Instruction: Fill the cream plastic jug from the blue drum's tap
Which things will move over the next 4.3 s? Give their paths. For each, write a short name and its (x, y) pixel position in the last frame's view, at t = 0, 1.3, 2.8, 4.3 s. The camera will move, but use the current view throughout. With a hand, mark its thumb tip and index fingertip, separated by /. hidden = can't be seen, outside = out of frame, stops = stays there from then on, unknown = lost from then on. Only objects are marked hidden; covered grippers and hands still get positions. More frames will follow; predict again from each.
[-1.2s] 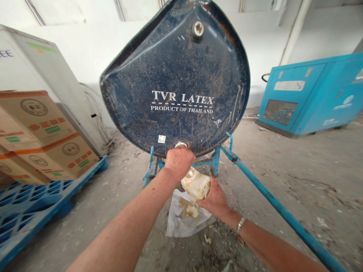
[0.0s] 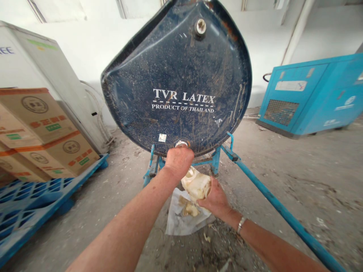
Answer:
left hand: (193, 156)/(187, 157) (191, 155)/(186, 157) (187, 152)/(183, 154) (178, 141)/(176, 141)

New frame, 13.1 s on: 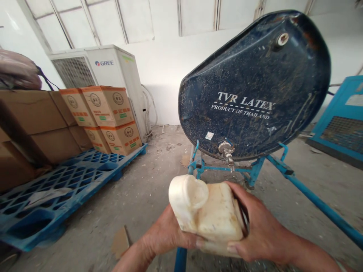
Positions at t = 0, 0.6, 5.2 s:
cream plastic jug: (209, 214) (183, 192) (48, 138)
small white wiping cloth: (48, 196) (48, 196) (55, 202)
left hand: (205, 253)/(207, 203) (179, 216)/(181, 184) (26, 166)/(27, 171)
right hand: (233, 251)/(223, 187) (206, 218)/(188, 174) (35, 140)/(61, 131)

